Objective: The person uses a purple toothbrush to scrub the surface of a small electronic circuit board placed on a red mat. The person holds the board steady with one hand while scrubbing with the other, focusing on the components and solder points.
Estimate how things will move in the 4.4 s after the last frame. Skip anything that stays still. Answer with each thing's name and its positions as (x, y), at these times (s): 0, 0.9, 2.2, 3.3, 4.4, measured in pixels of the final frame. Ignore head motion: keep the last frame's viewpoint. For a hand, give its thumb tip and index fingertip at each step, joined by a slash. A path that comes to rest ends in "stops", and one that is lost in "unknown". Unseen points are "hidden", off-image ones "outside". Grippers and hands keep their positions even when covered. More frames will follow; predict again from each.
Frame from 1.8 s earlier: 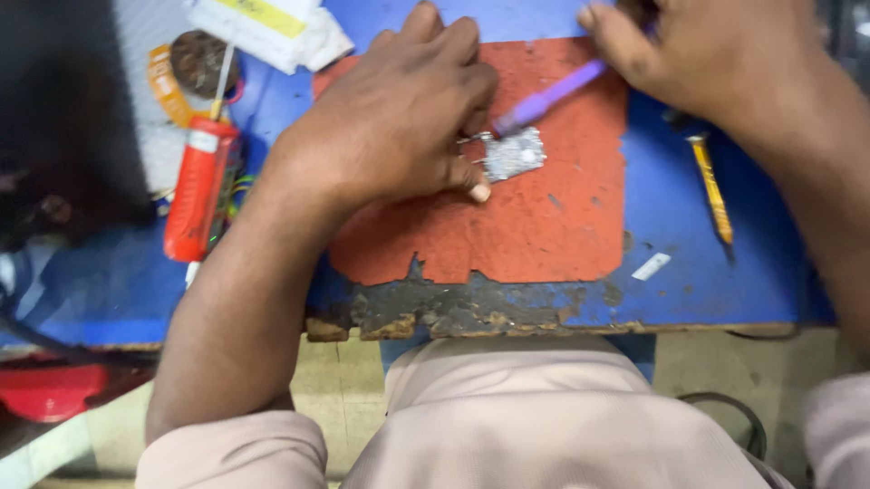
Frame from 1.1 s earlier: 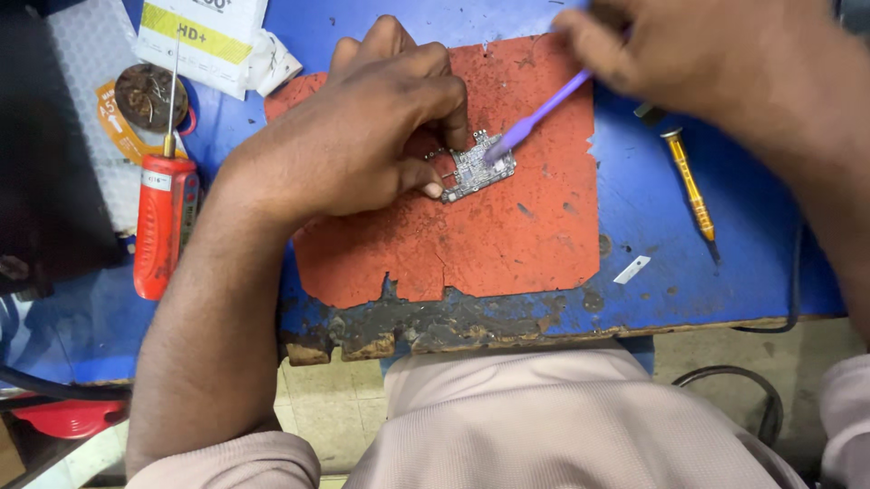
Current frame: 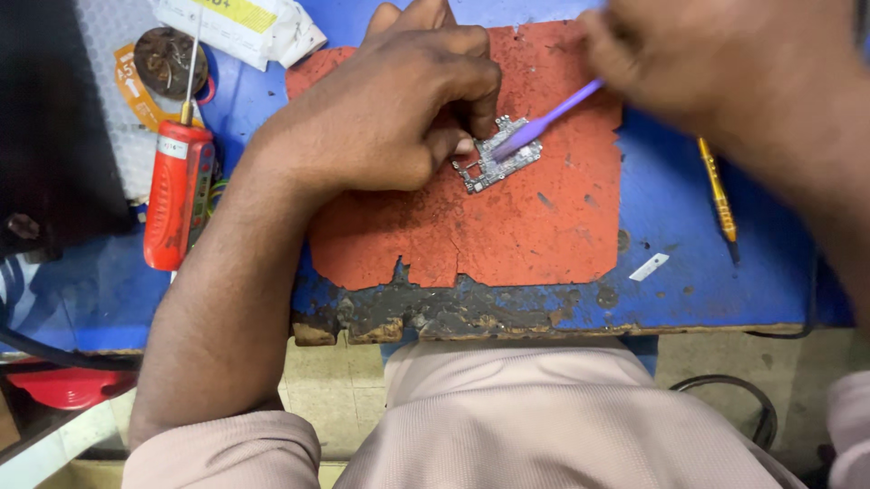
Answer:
purple toothbrush: (560, 110) (554, 109) (543, 119) (560, 103) (543, 112)
left hand: (448, 153)/(467, 137) (445, 134)/(467, 134) stops
right hand: (577, 44)/(626, 52) (578, 43)/(631, 50) (553, 65)/(612, 64) (564, 51)/(615, 55) (578, 56)/(616, 59)

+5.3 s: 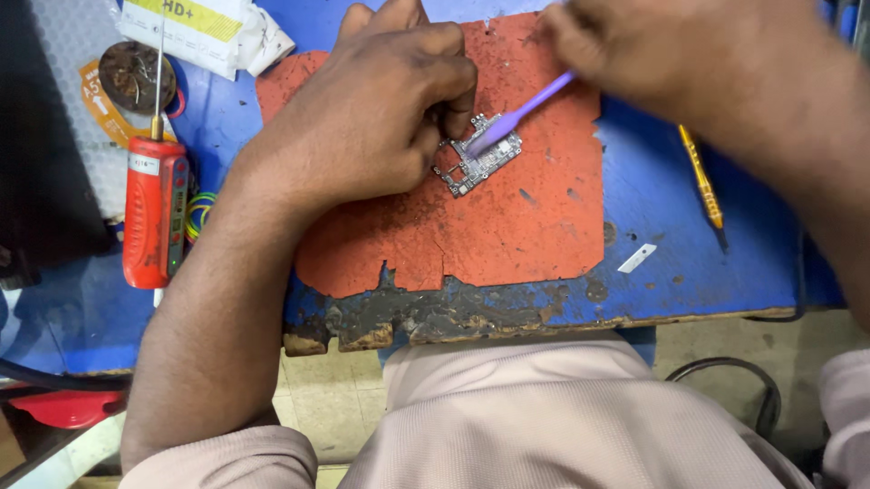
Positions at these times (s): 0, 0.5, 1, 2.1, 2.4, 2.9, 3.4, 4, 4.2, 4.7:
purple toothbrush: (531, 105) (519, 130) (530, 111) (518, 123) (527, 119) (509, 143) (528, 113) (527, 110) (500, 147) (524, 116)
right hand: (560, 46)/(605, 48) (554, 57)/(591, 53) (556, 52)/(592, 44) (547, 64)/(588, 60) (534, 53)/(582, 55) (526, 84)/(569, 72) (546, 54)/(574, 47) (563, 50)/(577, 34) (531, 66)/(572, 59) (541, 76)/(560, 57)

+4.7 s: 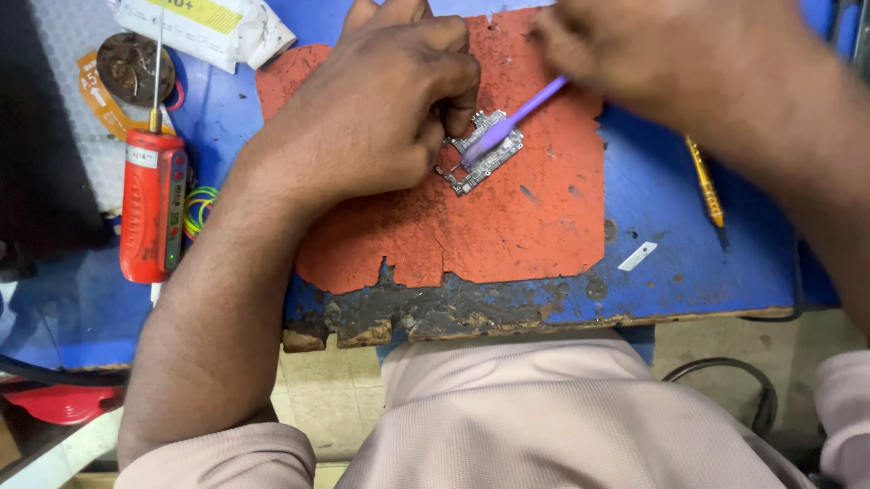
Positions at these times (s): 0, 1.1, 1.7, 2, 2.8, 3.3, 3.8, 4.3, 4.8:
purple toothbrush: (526, 110) (531, 117) (532, 113) (512, 134) (537, 98) (500, 140) (521, 110) (513, 121) (513, 127)
right hand: (544, 69)/(564, 50) (534, 48)/(585, 53) (523, 63)/(576, 60) (524, 70)/(575, 67) (560, 44)/(606, 42) (530, 61)/(572, 55) (562, 52)/(579, 40) (549, 61)/(574, 46) (552, 44)/(587, 49)

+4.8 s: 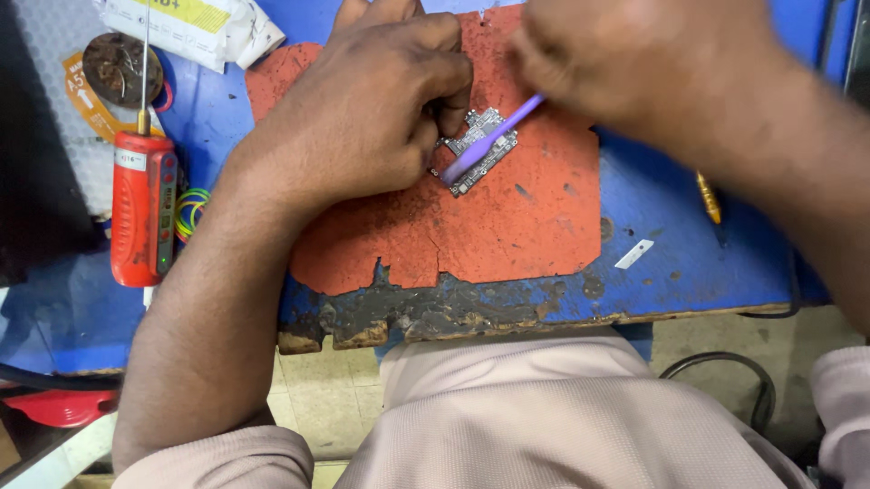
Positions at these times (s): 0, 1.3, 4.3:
purple toothbrush: (506, 128) (488, 142) (507, 129)
right hand: (545, 44)/(579, 48) (518, 75)/(569, 71) (556, 57)/(562, 39)

